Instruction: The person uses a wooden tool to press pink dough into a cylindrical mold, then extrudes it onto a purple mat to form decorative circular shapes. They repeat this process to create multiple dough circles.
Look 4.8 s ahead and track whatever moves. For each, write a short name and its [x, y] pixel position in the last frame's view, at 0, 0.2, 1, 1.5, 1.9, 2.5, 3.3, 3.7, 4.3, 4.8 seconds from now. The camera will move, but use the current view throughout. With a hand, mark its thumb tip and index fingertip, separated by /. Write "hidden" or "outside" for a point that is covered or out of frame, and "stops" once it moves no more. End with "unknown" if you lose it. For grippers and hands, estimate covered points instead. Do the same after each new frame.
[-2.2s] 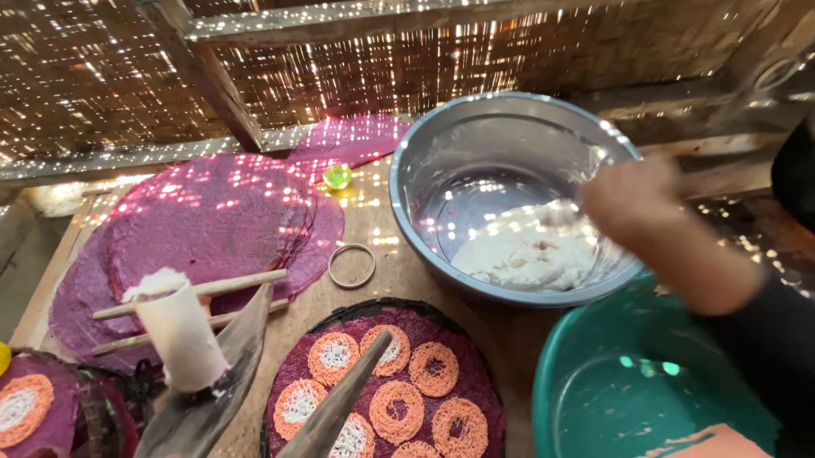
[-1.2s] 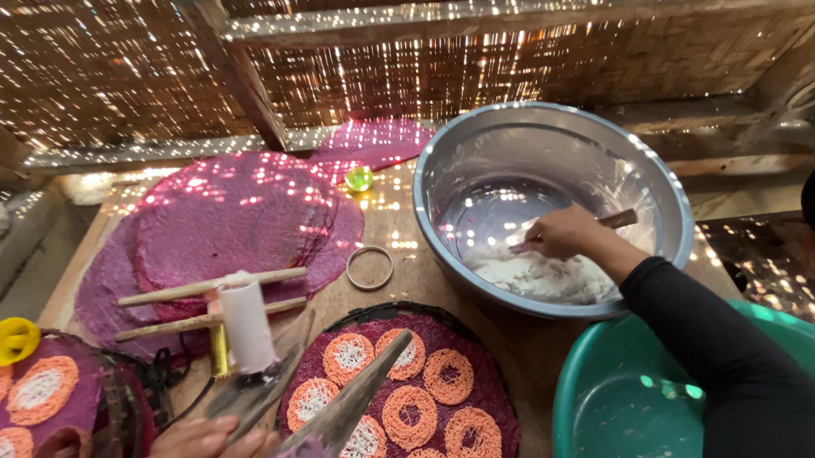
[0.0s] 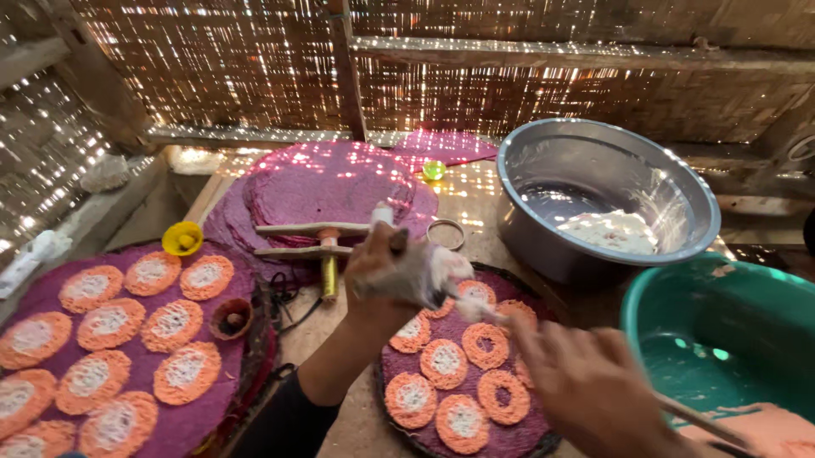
wooden press plunger with white cylinder: [381, 235] [350, 231] [327, 227] [368, 250] [406, 410] [531, 411] [591, 360] [574, 290] [577, 320] [597, 430]
wooden press mold with handles: [418, 274] [385, 266] [361, 260] [272, 285] [308, 327] [412, 398] [541, 345] [547, 281] [543, 310] [545, 419]
wooden dough spatula: [592, 371] [612, 368] [478, 325] [659, 236] [654, 253] stops
left hand: [431, 259]/[397, 237] [418, 247]/[386, 233] [308, 229]/[353, 238] [228, 284]/[284, 260] [419, 304]/[411, 271] [448, 440]/[441, 395] [394, 376]/[369, 344] outside/[369, 438] outside outside/[386, 433]
right hand: [550, 350]/[518, 300] [539, 336]/[537, 306] [463, 328]/[462, 307] [614, 216]/[634, 214] [405, 431]/[371, 417] [515, 441]/[544, 359] [541, 419]/[538, 378] [560, 342]/[562, 315] [560, 372]/[558, 337] outside

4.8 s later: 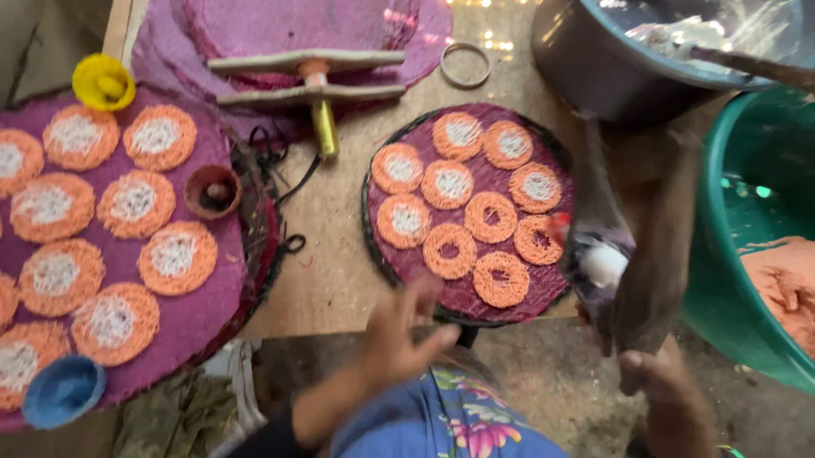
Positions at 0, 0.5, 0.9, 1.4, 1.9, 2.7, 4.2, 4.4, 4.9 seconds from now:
wooden press plunger with white cylinder: [656, 261] [557, 215] [524, 221] [508, 224] [574, 257] [576, 193] [547, 73] [567, 67] [627, 189]
wooden press mold with handles: [596, 254] [500, 245] [491, 244] [488, 249] [535, 275] [541, 216] [524, 78] [541, 69] [591, 169]
left hand: [454, 335]/[433, 279] [306, 117]/[433, 82] [370, 139]/[399, 158] [367, 141]/[388, 150] [445, 148]/[461, 164] [444, 81]/[470, 100] [428, 320]/[389, 284] [444, 310]/[398, 277] [409, 168]/[368, 147]
right hand: [624, 361]/[594, 302] [620, 272]/[570, 284] [579, 248]/[571, 272] [564, 248]/[567, 265] [630, 291]/[610, 317] [632, 223]/[613, 262] [535, 109]/[543, 100] [552, 106]/[559, 102] [604, 241]/[606, 222]

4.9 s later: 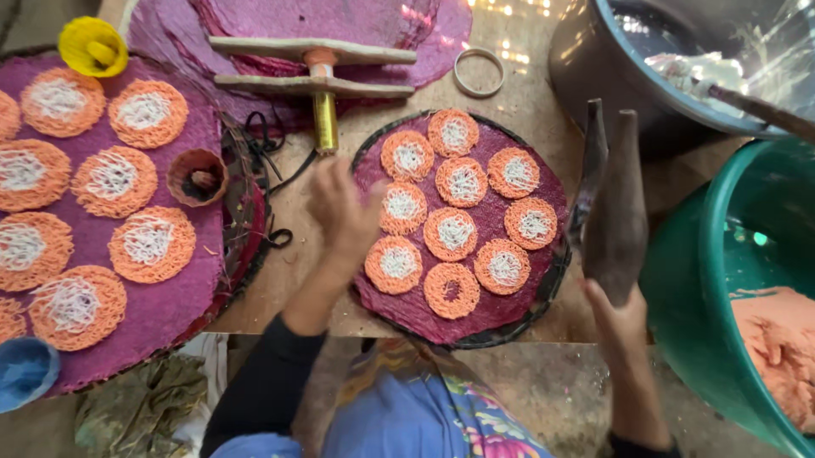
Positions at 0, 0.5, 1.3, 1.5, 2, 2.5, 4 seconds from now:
wooden press plunger with white cylinder: [619, 223] [529, 273] [494, 249] [521, 160] [475, 2] [477, 24] [477, 24]
wooden press mold with handles: [586, 197] [490, 283] [477, 269] [485, 168] [509, 12] [500, 13] [500, 13]
small round tray with purple mat and dough circles: [458, 229] [458, 229] [458, 229] [458, 229] [458, 229] [472, 216] outside
left hand: [398, 179]/[359, 150] [366, 146]/[419, 189] [367, 160]/[393, 192] [351, 138]/[380, 129] [399, 344]/[396, 343] [446, 318]/[446, 339] outside
right hand: [588, 275]/[592, 254] [573, 311]/[548, 339] [540, 289]/[553, 301] [543, 222]/[540, 214] [479, 37]/[527, 27] [507, 109]/[508, 102] [159, 78]/[162, 82]

